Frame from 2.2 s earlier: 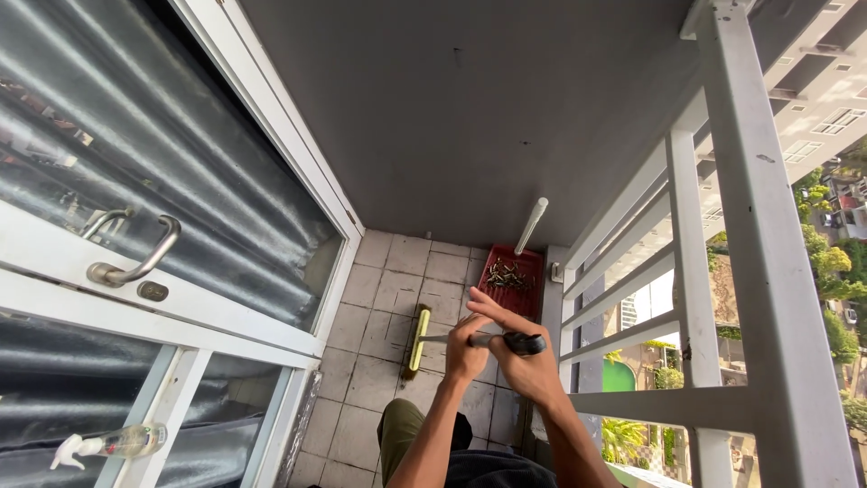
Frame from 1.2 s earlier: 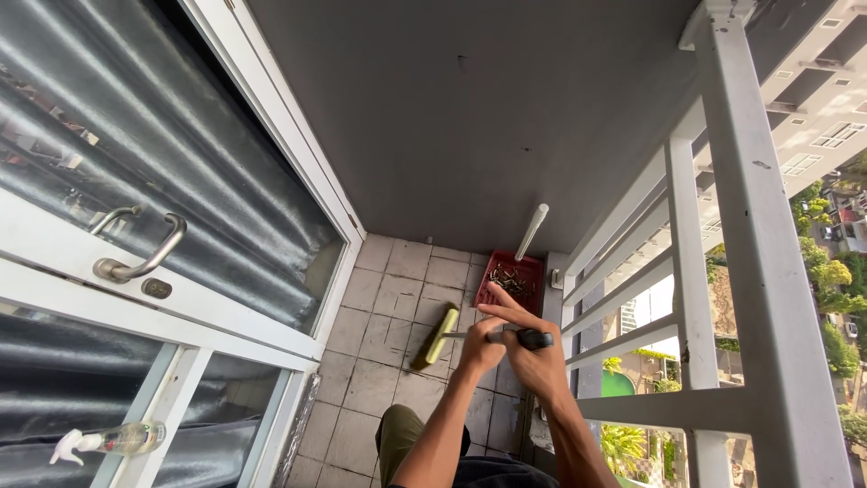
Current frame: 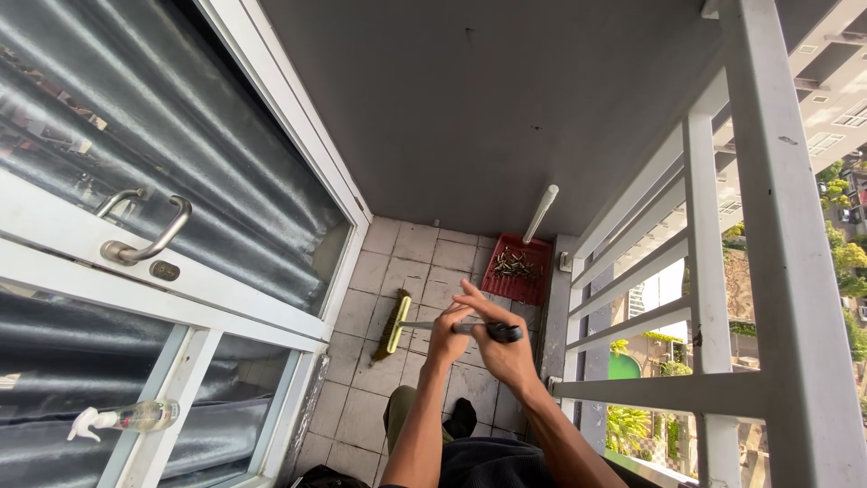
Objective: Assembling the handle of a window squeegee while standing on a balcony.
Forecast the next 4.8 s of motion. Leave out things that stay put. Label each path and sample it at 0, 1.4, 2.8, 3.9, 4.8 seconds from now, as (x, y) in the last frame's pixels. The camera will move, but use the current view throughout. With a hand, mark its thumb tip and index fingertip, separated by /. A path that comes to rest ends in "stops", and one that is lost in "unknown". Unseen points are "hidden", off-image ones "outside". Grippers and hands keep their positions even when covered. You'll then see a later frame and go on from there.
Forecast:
yellow-headed broom with grey handle: (427, 325) (433, 323) (434, 341) (448, 318) (403, 319)
left hand: (466, 319)/(476, 299) (472, 329)/(476, 311) (482, 327)/(491, 318) (492, 307)/(505, 298) (447, 314)/(470, 295)
right hand: (478, 337)/(454, 301) (475, 338)/(448, 316) (502, 328)/(477, 285) (504, 316)/(478, 277) (475, 315)/(466, 278)

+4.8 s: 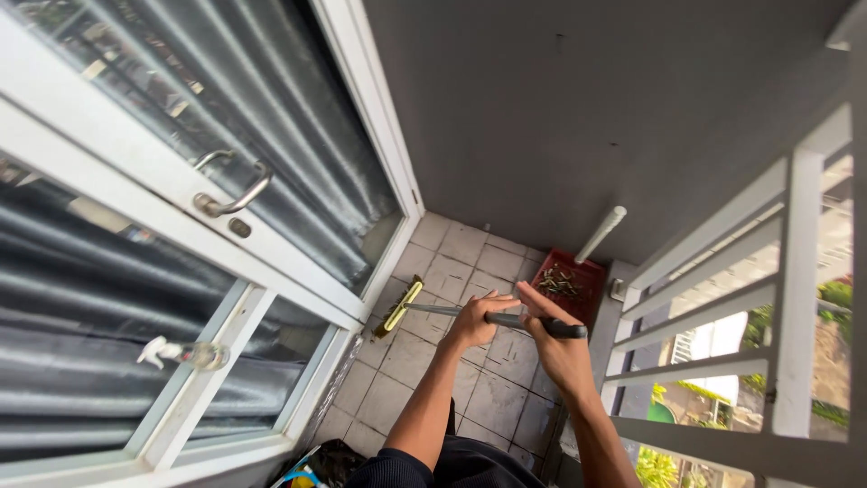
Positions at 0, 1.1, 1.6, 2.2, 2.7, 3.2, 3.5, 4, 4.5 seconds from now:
yellow-headed broom with grey handle: (450, 312) (525, 325) (472, 308) (515, 323) (522, 321) (483, 314) (497, 323) (529, 326) (494, 310)
left hand: (491, 317)/(518, 302) (568, 326)/(582, 307) (512, 308)/(529, 295) (552, 321)/(572, 307) (572, 316)/(591, 303) (519, 315)/(542, 298) (535, 318)/(559, 305) (578, 325)/(597, 316) (534, 317)/(555, 312)
right hand: (527, 320)/(524, 281) (585, 333)/(578, 278) (550, 327)/(543, 279) (581, 324)/(572, 278) (596, 324)/(594, 275) (568, 322)/(561, 286) (575, 317)/(563, 282) (596, 317)/(588, 278) (575, 326)/(568, 279)

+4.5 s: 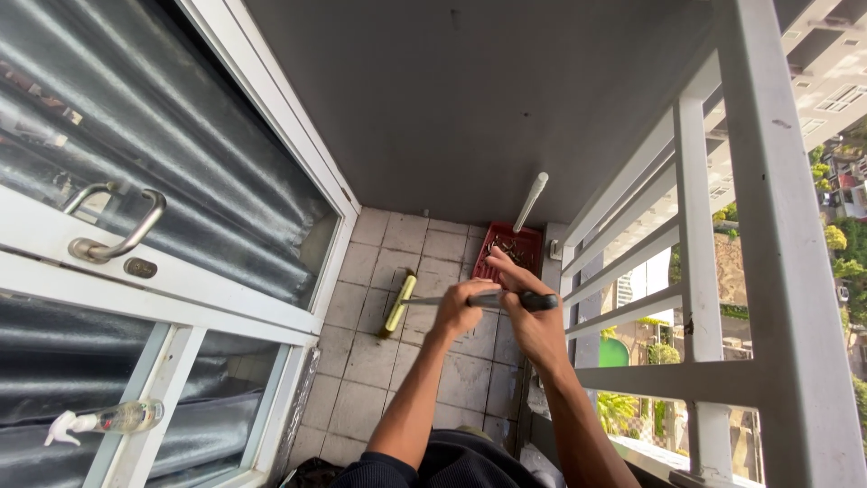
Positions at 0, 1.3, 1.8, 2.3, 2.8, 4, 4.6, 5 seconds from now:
yellow-headed broom with grey handle: (435, 301) (451, 307) (417, 304) (464, 311) (475, 305) (454, 307) (445, 296) (420, 322)
left hand: (477, 298)/(496, 288) (501, 300)/(518, 284) (456, 304)/(474, 288) (515, 301)/(525, 298) (528, 294)/(541, 285) (507, 291)/(518, 283) (492, 296)/(510, 278) (469, 318)/(485, 308)
right hand: (510, 304)/(495, 260) (522, 305)/(505, 264) (484, 311)/(469, 274) (516, 309)/(493, 273) (532, 298)/(520, 260) (501, 289)/(497, 260) (522, 294)/(511, 261) (513, 305)/(500, 260)

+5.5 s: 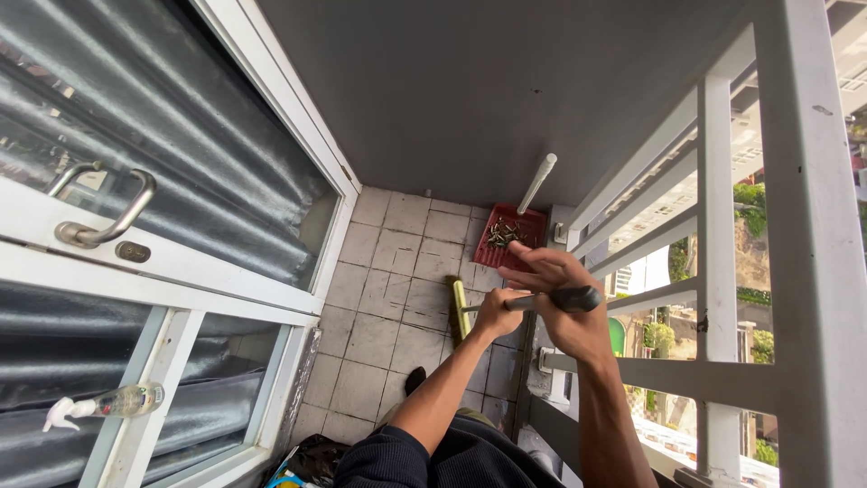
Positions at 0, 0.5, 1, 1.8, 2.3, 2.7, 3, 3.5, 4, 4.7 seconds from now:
yellow-headed broom with grey handle: (477, 308) (485, 301) (490, 331) (509, 275) (483, 306) (509, 268) (505, 269) (491, 285) (508, 265) (486, 275)
left hand: (524, 300)/(535, 293) (541, 301)/(550, 285) (546, 299)/(542, 307) (542, 270)/(545, 268) (537, 290)/(548, 284) (539, 272)/(527, 279) (537, 270)/(535, 271) (539, 276)/(538, 275) (541, 274)/(535, 273) (541, 269)/(555, 260)
right hand: (545, 303)/(534, 256) (540, 299)/(537, 269) (562, 262)/(550, 246) (540, 308)/(511, 286) (568, 282)/(551, 252) (537, 307)/(504, 279) (551, 305)/(522, 276) (562, 293)/(536, 253) (528, 293)/(522, 269) (560, 260)/(567, 234)

